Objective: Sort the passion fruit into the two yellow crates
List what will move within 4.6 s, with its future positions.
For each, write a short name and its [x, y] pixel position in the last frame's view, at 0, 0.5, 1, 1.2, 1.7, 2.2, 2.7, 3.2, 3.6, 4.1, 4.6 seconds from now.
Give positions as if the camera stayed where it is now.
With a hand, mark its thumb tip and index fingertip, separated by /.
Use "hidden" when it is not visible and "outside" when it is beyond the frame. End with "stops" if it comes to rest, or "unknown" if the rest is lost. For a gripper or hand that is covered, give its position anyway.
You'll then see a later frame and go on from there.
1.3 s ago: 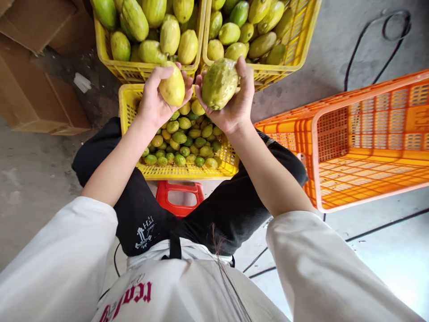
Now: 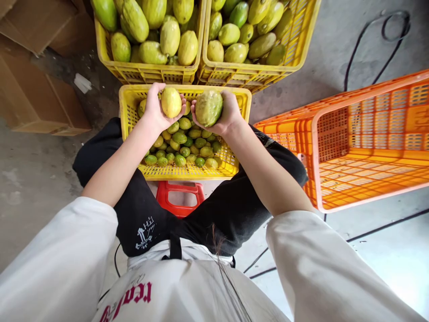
small yellow fruit: [171, 101] [178, 99] [173, 99] [175, 97] [172, 96] [170, 102] [174, 103] [173, 102] [181, 108] [166, 101] [171, 97]
large bumpy green fruit: [208, 107] [211, 103] [210, 100] [208, 99] [216, 96] [209, 102] [210, 93] [211, 101] [212, 101] [207, 97] [213, 93]
left hand: [166, 83]/[174, 79] [173, 81]/[179, 84] [173, 79]/[178, 78] [167, 78]/[178, 77] [169, 78]/[175, 80] [163, 88]/[170, 85] [175, 88]/[175, 89] [175, 82]/[179, 82] [183, 94]/[184, 96] [173, 81]/[172, 79] [166, 79]/[176, 80]
right hand: [213, 89]/[204, 90] [221, 78]/[212, 87] [221, 85]/[215, 81] [222, 80]/[212, 82] [231, 71]/[218, 72] [222, 82]/[213, 87] [222, 68]/[214, 79] [219, 73]/[211, 83] [225, 77]/[215, 87] [212, 69]/[206, 80] [225, 74]/[216, 76]

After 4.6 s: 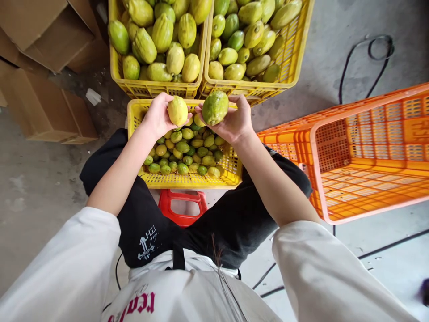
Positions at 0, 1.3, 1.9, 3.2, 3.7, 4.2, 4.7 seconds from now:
small yellow fruit: [177, 111] [173, 110] [176, 107] [167, 103] [169, 101] [168, 106] [173, 103]
large bumpy green fruit: [215, 107] [224, 105] [216, 105] [229, 97] [227, 95] [232, 100] [212, 93]
left hand: [173, 96]/[182, 96] [176, 91]/[174, 95] [168, 90]/[182, 90] [165, 82]/[171, 86] [159, 81]/[171, 85] [169, 86]/[173, 89] [164, 88]/[174, 86]
right hand: [226, 92]/[218, 94] [233, 83]/[229, 85] [229, 89]/[219, 90] [246, 70]/[229, 77] [245, 74]/[226, 76] [245, 77]/[237, 80] [226, 79]/[215, 76]

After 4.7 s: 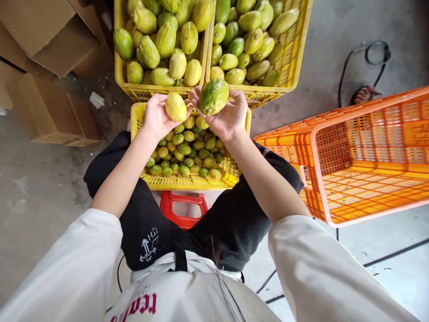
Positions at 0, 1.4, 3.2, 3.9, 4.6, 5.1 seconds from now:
small yellow fruit: [176, 106] [168, 111] [166, 110] [165, 112] [168, 107] [171, 107]
large bumpy green fruit: [214, 97] [219, 103] [223, 109] [217, 107] [216, 102] [214, 108]
left hand: [168, 92]/[177, 90] [170, 90]/[176, 93] [171, 92]/[166, 96] [167, 88]/[169, 90] [168, 87]/[170, 91] [168, 86]/[175, 93]
right hand: [228, 84]/[217, 81] [229, 81]/[218, 84] [234, 83]/[218, 89] [235, 80]/[222, 87] [228, 83]/[217, 88] [231, 80]/[213, 90]

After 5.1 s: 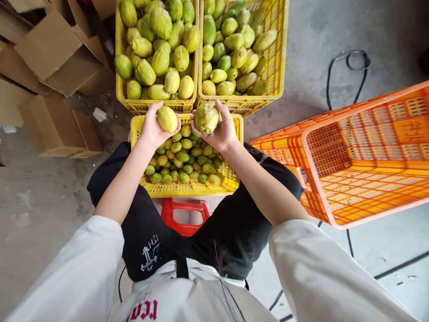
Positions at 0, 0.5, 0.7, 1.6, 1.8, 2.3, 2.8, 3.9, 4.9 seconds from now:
small yellow fruit: [167, 119] [164, 119] [162, 121] [162, 125] [160, 125] [167, 122] [170, 130] [165, 160] [170, 159]
large bumpy green fruit: [206, 118] [212, 117] [209, 119] [206, 118] [201, 122] [202, 119] [199, 125] [209, 151] [202, 148]
left hand: [163, 101]/[170, 106] [162, 99]/[165, 104] [162, 100]/[166, 105] [164, 104]/[165, 109] [163, 107]/[166, 110] [165, 104]/[167, 110] [163, 115]/[171, 115] [168, 149]/[167, 150] [173, 146]/[173, 149]
right hand: [219, 94]/[204, 102] [224, 92]/[211, 104] [218, 95]/[206, 105] [212, 97]/[204, 103] [205, 102]/[198, 107] [208, 97]/[200, 105] [210, 108]/[200, 112] [211, 137]/[214, 136] [205, 134]/[204, 137]

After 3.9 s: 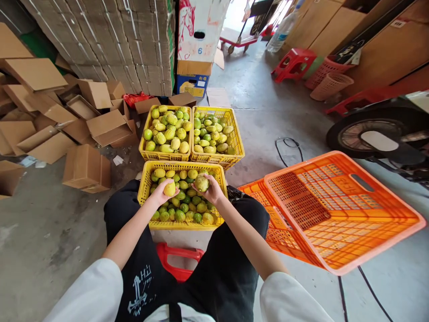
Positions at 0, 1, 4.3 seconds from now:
small yellow fruit: [169, 188] [172, 188] [201, 167]
left hand: [173, 180]/[172, 181] [176, 178]/[176, 180] [206, 160]/[203, 158]
right hand: [202, 173]/[204, 174] [198, 172]/[197, 174] [196, 213]/[193, 209]

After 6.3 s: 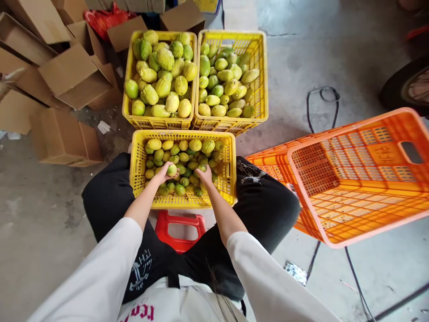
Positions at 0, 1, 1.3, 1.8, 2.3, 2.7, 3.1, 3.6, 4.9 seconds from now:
large round yellow fruit: [154, 144] [155, 144] [155, 143] [159, 144] [170, 143] [177, 135] [168, 130] [176, 134] [158, 141]
yellow-green fruit: [202, 168] [198, 176] [196, 176] [198, 157] [215, 145] [208, 141] [221, 135] [208, 134] [198, 141]
left hand: [173, 163]/[177, 167] [161, 154]/[160, 144] [157, 147]/[157, 139] [163, 142]/[162, 136] [165, 122]/[181, 125] [166, 122]/[184, 122] [156, 113]/[174, 115] [164, 120]/[179, 120] [155, 125]/[165, 128]
right hand: [196, 169]/[200, 166] [199, 164]/[197, 170] [198, 164]/[196, 170] [196, 144]/[194, 150] [219, 116]/[209, 124] [211, 121]/[205, 125] [227, 112]/[214, 119] [217, 117]/[207, 120] [193, 126]/[194, 128]

